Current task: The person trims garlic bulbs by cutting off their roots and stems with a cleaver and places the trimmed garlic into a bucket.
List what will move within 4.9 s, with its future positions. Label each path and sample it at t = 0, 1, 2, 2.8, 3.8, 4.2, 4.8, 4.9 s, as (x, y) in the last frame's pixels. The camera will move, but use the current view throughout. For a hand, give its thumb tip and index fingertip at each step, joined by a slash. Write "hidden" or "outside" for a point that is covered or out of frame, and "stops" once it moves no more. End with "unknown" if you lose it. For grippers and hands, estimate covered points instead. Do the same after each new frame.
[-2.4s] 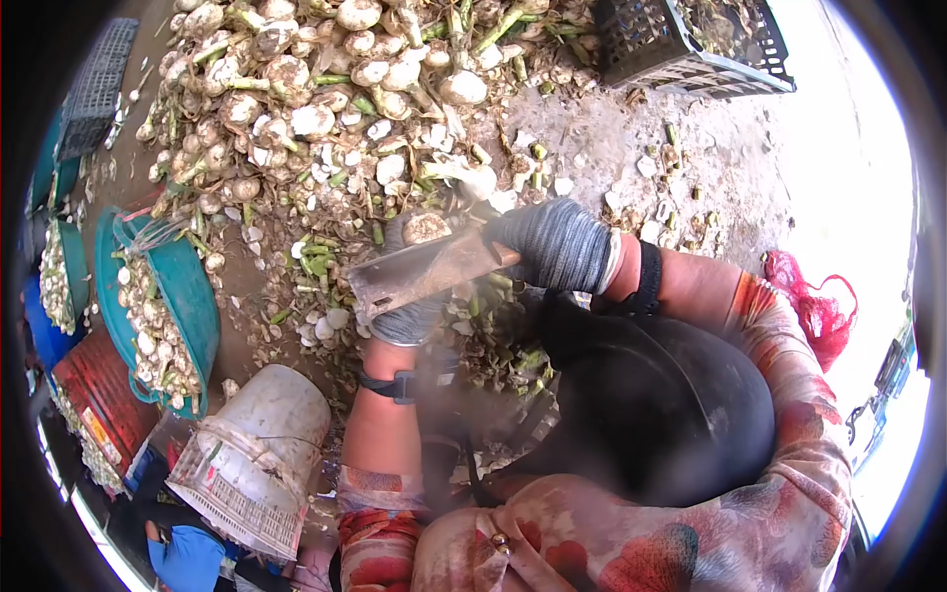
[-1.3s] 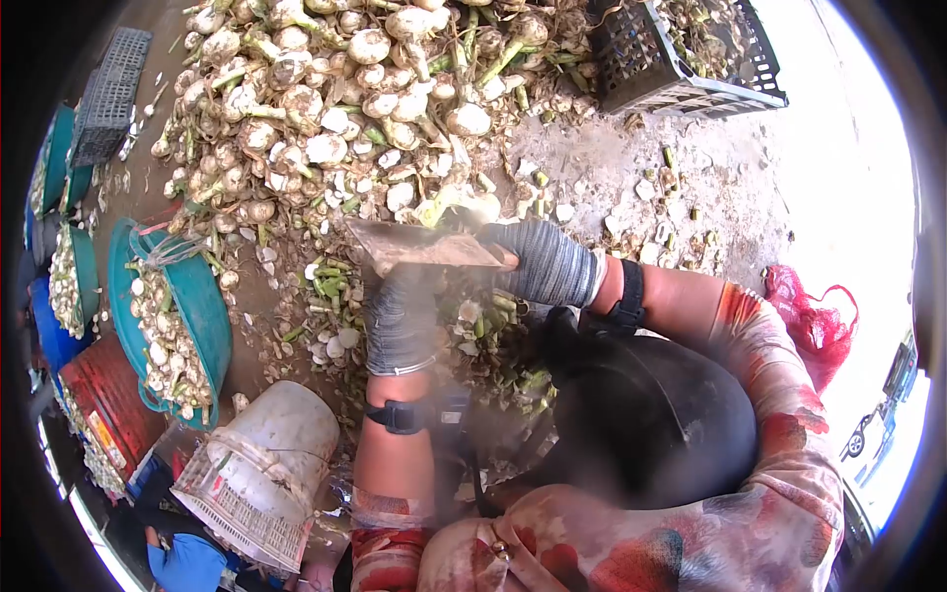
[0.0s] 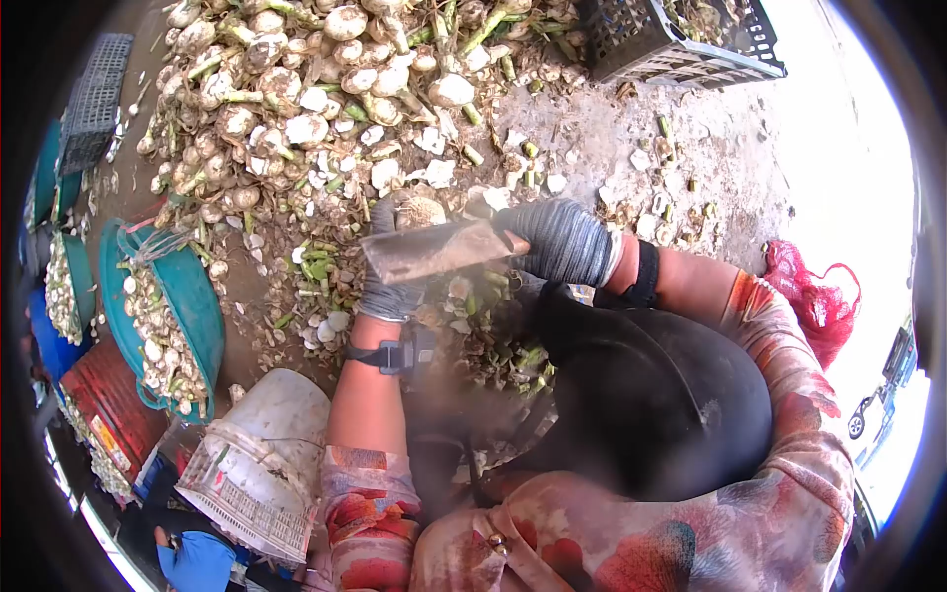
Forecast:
steel cleaver: (440, 249) (414, 190) (404, 260) (538, 96) (382, 261) (381, 316) (357, 158) (357, 225)
garlic bulb: (419, 215) (444, 227) (434, 277) hidden hidden hidden hidden hidden
garlic bulb: hidden hidden hidden hidden (357, 287) (370, 273) (391, 266) (392, 268)
left hand: (416, 215)/(430, 200) (450, 237)/(429, 188) (430, 254)/(422, 232) (367, 30)/outside (372, 285)/(355, 259) (398, 305)/(390, 283) (415, 270)/(342, 228) (376, 270)/(370, 220)
right hand: (507, 253)/(504, 235) (469, 247)/(452, 196) (484, 242)/(480, 228) (551, 135)/(565, 138) (450, 264)/(443, 240) (446, 277)/(429, 263) (402, 267)/(390, 232) (417, 278)/(394, 230)

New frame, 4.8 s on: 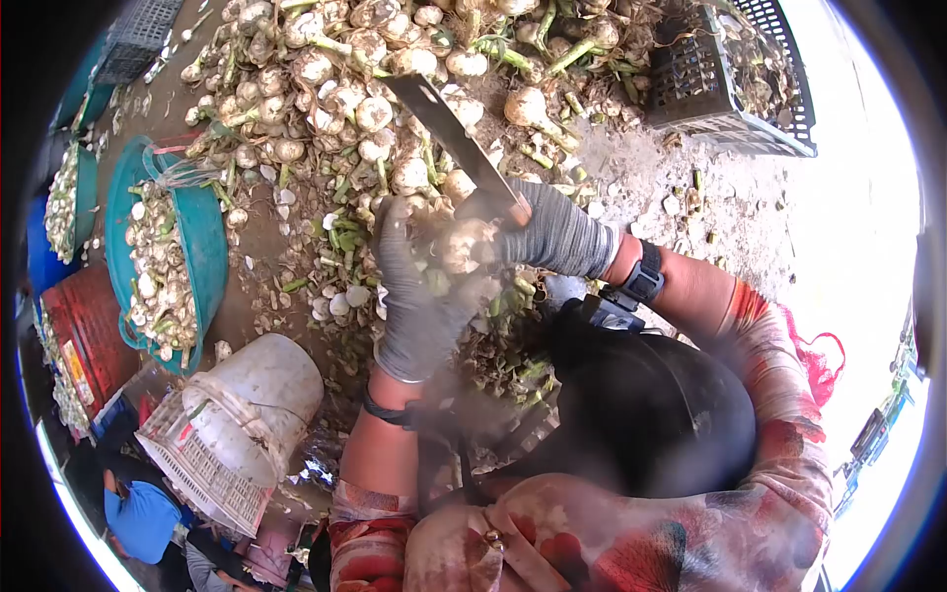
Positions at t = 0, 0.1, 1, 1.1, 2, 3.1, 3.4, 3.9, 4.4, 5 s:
steel cleaver: (451, 136) (432, 200) (497, 166) (501, 174) (479, 204) (458, 137) (437, 261) (454, 279) (532, 153) (460, 239)
garlic bulb: (413, 207) (413, 207) (413, 207) (413, 207) (413, 207) (446, 223) (431, 222) (445, 241) (116, 388) hidden
left hand: (488, 256)/(426, 197) (456, 245)/(448, 198) (390, 192)/(375, 180) (393, 190)/(376, 179) (380, 212)/(362, 214) (482, 241)/(444, 192) (463, 251)/(452, 230) (470, 279)/(454, 251) (122, 341)/(132, 308) (375, 228)/(381, 226)
right hand: (473, 250)/(460, 215) (482, 264)/(466, 214) (531, 212)/(545, 210) (531, 218)/(543, 211) (522, 238)/(531, 225) (468, 210)/(477, 223) (521, 260)/(512, 233) (531, 262)/(525, 248) (560, 196)/(570, 179) (523, 255)/(520, 239)

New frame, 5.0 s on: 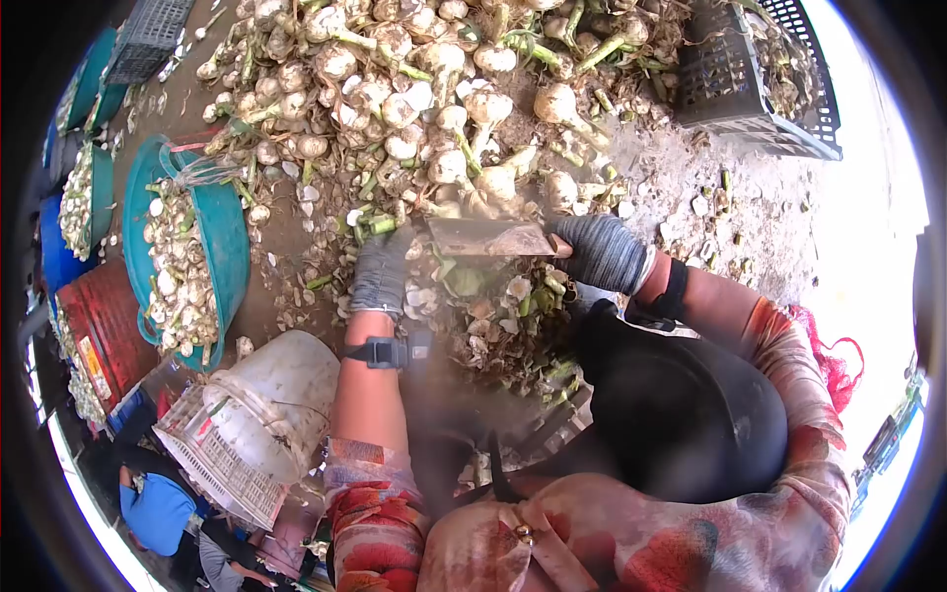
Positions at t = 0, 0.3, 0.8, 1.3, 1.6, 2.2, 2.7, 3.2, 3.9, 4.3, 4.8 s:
steel cleaver: (491, 238) (490, 227) (511, 119) (483, 266) (496, 279) (546, 155) (521, 179) (468, 245) (516, 128) (486, 214) (524, 156)
garlic bulb: (391, 229) (417, 251) (469, 226) (475, 222) (483, 238) (214, 448) hidden hidden hidden hidden hidden
garlic bulb: (402, 144) (402, 144) (402, 144) (402, 144) (402, 144) (402, 144) (409, 141) (459, 198) (537, 218) (441, 224) hidden
left hand: (403, 226)/(410, 225) (428, 258)/(424, 243) (501, 243)/(488, 206) (499, 265)/(485, 229) (517, 280)/(484, 229) (215, 426)/(187, 446) (429, 155)/(398, 145) (484, 236)/(455, 193) (552, 228)/(496, 172) (463, 239)/(462, 217) (375, 290)/(342, 251)
right hand: (556, 256)/(553, 239) (549, 249)/(550, 234) (510, 209)/(516, 225) (575, 264)/(552, 240) (575, 254)/(559, 237) (583, 195)/(594, 178) (564, 210)/(577, 191) (553, 236)/(539, 217) (529, 231)/(515, 199) (566, 229)/(566, 216) (559, 202)/(566, 193)

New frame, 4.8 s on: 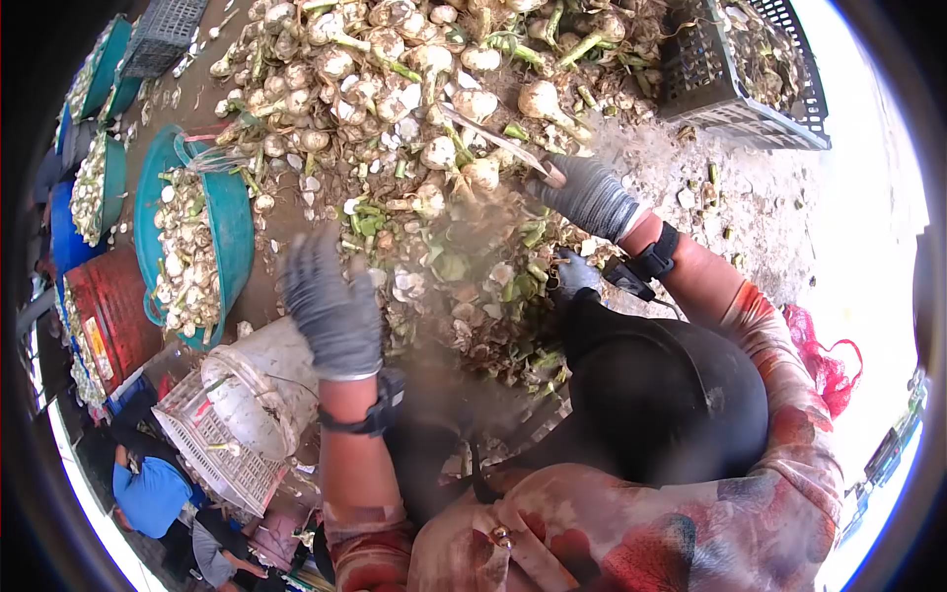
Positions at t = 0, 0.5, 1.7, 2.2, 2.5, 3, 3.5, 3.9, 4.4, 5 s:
steel cleaver: (499, 144) (464, 234) (438, 242) (557, 183) (582, 165) (580, 160) (578, 155) (576, 152) (477, 150) (433, 248)
garlic bulb: (428, 201) (432, 209) (469, 264) (271, 374) (220, 432) hidden hidden hidden hidden hidden
garlic bulb: (438, 152) (438, 152) (438, 152) (438, 152) (438, 152) (438, 152) (438, 152) (438, 152) (424, 156) (434, 204)
left hand: (357, 261)/(329, 224) (449, 235)/(439, 210) (464, 236)/(459, 211) (253, 362)/(260, 352) (206, 415)/(214, 412) (276, 349)/(273, 339) (145, 375)/(137, 358) (344, 194)/(340, 182) (447, 159)/(433, 152) (452, 244)/(429, 203)
right hand: (531, 185)/(540, 178) (532, 242)/(533, 229) (500, 265)/(494, 220) (571, 212)/(587, 212) (619, 196)/(628, 195) (671, 206)/(680, 212) (600, 221)/(614, 227) (605, 197)/(623, 187) (527, 176)/(532, 159) (522, 244)/(505, 222)

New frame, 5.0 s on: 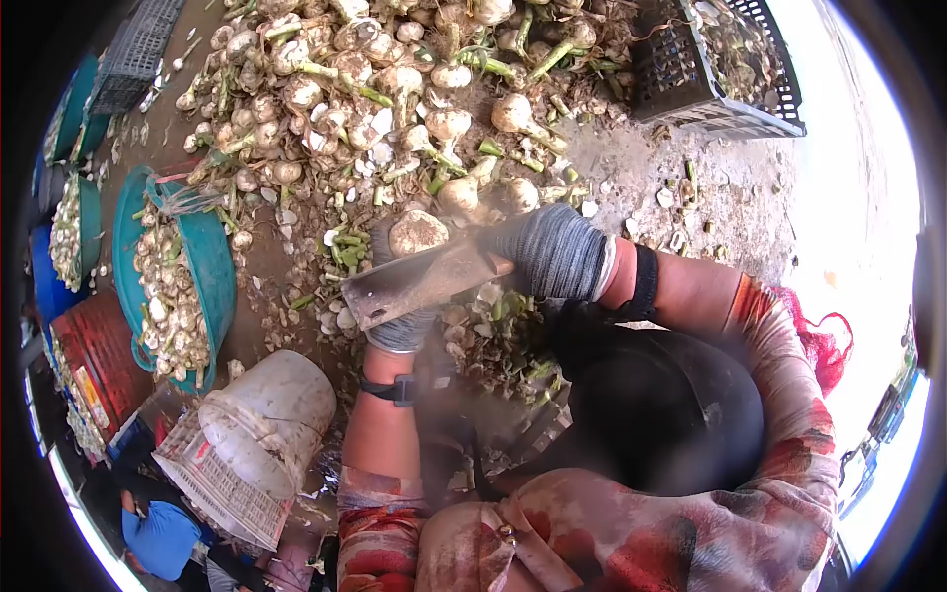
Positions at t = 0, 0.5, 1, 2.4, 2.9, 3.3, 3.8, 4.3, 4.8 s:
steel cleaver: (422, 281) (497, 163) (405, 255) (487, 208) (529, 145) (448, 196) (476, 175) (462, 146) (567, 168)
garlic bulb: (417, 234) (410, 277) (449, 265) (406, 282) hidden hidden hidden hidden hidden
garlic bulb: (416, 138) (416, 138) (416, 138) (416, 138) (415, 138) (423, 167) (434, 235) (474, 230) (226, 278)
left hand: (439, 273)/(412, 234) (457, 288)/(403, 243) (462, 248)/(458, 230) (437, 292)/(388, 251) (427, 149)/(404, 154) (428, 175)/(416, 152) (477, 234)/(457, 206) (440, 220)/(451, 197) (200, 287)/(206, 252)
right hand: (510, 269)/(492, 248) (547, 188)/(554, 178) (477, 284)/(460, 232) (542, 219)/(546, 209) (556, 191)/(567, 186) (521, 205)/(521, 184) (539, 200)/(538, 183) (483, 240)/(483, 202) (572, 206)/(578, 202)

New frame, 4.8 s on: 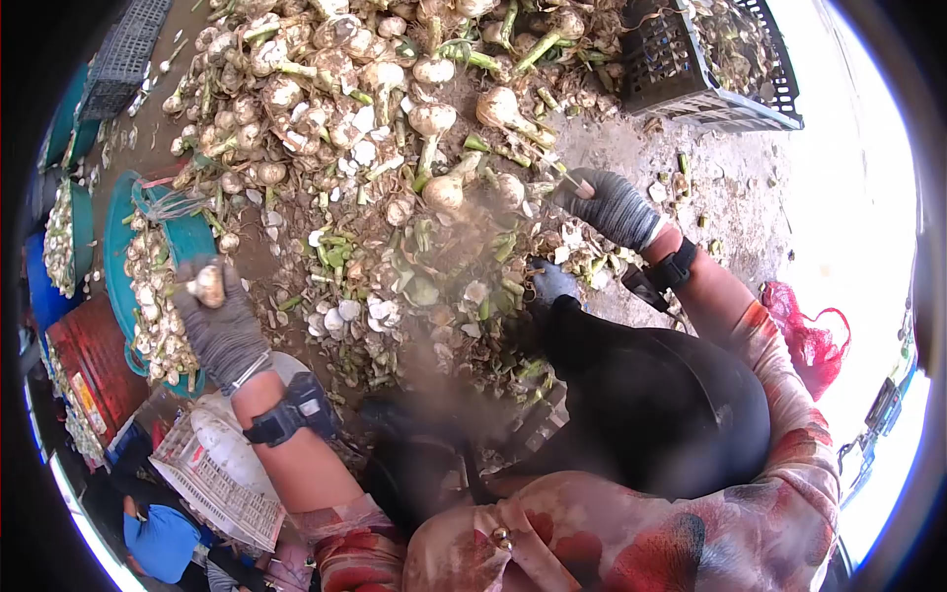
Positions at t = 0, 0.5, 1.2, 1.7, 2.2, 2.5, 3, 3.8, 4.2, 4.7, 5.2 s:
steel cleaver: (553, 163) (498, 183) (485, 103) (434, 270) (454, 254) (556, 123) (510, 127) (448, 260) (451, 129) (434, 237) (482, 95)
garlic bulb: (442, 192) (446, 191) (457, 217) (444, 215) (440, 230) (142, 326) hidden hidden hidden hidden hidden
garlic bulb: (431, 118) (431, 118) (431, 118) (431, 118) (431, 118) (431, 118) (427, 109) (448, 206) (469, 222) (458, 258) (438, 213)
left hand: (183, 294)/(189, 259) (466, 183)/(448, 168) (475, 249)/(412, 186) (467, 258)/(456, 218) (473, 274)/(444, 224) (161, 319)/(172, 272) (440, 100)/(425, 111) (477, 244)/(436, 191) (502, 246)/(452, 173) (458, 240)/(450, 221) (468, 244)/(424, 183)
right hand: (560, 202)/(566, 197) (535, 214)/(543, 195) (490, 217)/(495, 203) (529, 256)/(514, 233) (527, 226)/(524, 213) (581, 162)/(598, 161) (546, 165)/(561, 165) (530, 227)/(514, 203) (487, 221)/(491, 231) (512, 245)/(504, 211) (481, 201)/(480, 193)

